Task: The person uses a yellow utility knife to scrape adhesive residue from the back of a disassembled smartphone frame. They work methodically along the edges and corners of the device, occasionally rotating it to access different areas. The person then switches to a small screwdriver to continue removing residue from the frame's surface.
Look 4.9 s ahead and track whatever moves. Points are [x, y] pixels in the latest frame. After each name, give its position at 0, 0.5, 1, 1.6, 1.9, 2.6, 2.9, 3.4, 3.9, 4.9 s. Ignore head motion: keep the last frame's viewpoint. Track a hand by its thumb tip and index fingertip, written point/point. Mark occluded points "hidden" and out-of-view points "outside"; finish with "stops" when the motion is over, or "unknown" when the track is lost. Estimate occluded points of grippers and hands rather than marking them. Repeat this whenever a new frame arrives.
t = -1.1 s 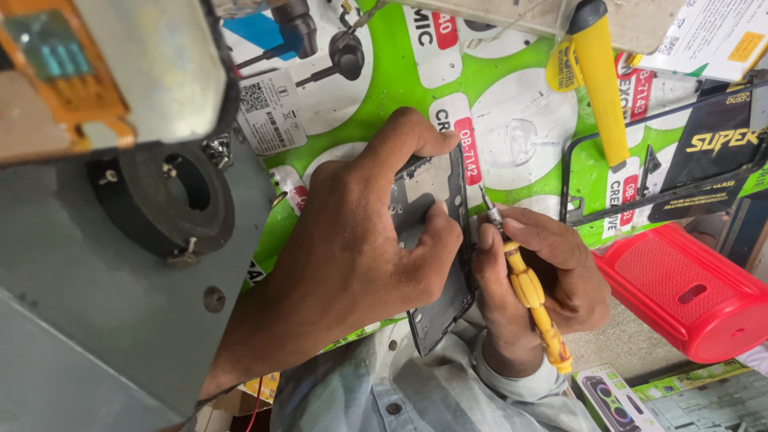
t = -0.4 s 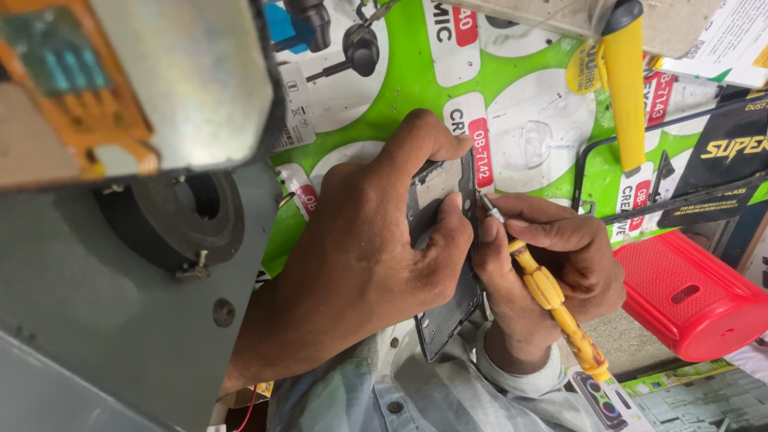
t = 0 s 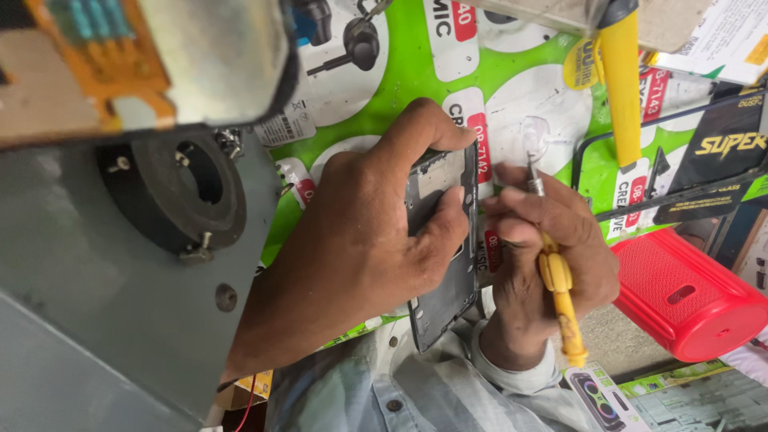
dark smartphone frame: [439, 242] [443, 243] [450, 242] [450, 244] [445, 242] [443, 239] [444, 240] [443, 239] [446, 244] [447, 226]
small yellow screwdriver: [554, 271] [537, 271] [569, 274] [592, 336] [531, 306] [532, 309] [536, 309] [519, 303] [541, 291] [566, 316]
left hand: [456, 200]/[451, 148] [464, 196]/[461, 135] [473, 193]/[469, 133] [467, 196]/[461, 138] [460, 196]/[454, 139] [464, 192]/[455, 137] [464, 193]/[457, 139] [456, 190]/[449, 139] [460, 198]/[453, 141] [459, 190]/[457, 139]
right hand: [498, 203]/[521, 191] [491, 196]/[510, 217] [550, 183]/[583, 214] [595, 286]/[603, 253] [496, 242]/[517, 242] [497, 242]/[514, 247] [495, 240]/[514, 244] [480, 236]/[505, 237] [492, 222]/[516, 227] [527, 261]/[561, 273]

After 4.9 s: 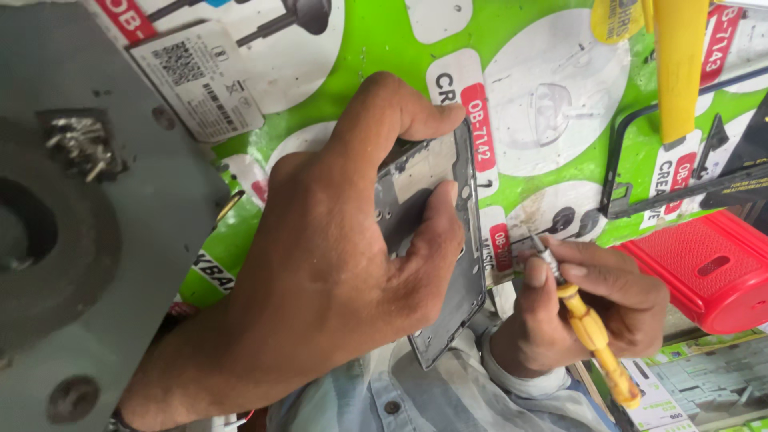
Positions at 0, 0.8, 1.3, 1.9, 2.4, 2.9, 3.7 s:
dark smartphone frame: [434, 242] [425, 232] [429, 241] [429, 250] [429, 259] [422, 263] [422, 266]
small yellow screwdriver: [586, 324] [533, 339] [544, 325] [534, 301] [533, 300] [532, 303] [566, 301]
left hand: [450, 190]/[445, 121] [442, 189]/[433, 130] [443, 201]/[435, 128] [442, 203]/[440, 131] [453, 214]/[442, 142] [448, 203]/[435, 134] [440, 212]/[434, 151]
right hand: [540, 258]/[580, 272] [484, 267]/[519, 266] [493, 238]/[532, 242] [489, 214]/[532, 224] [491, 197]/[530, 219] [478, 200]/[519, 225] [528, 229]/[565, 227]

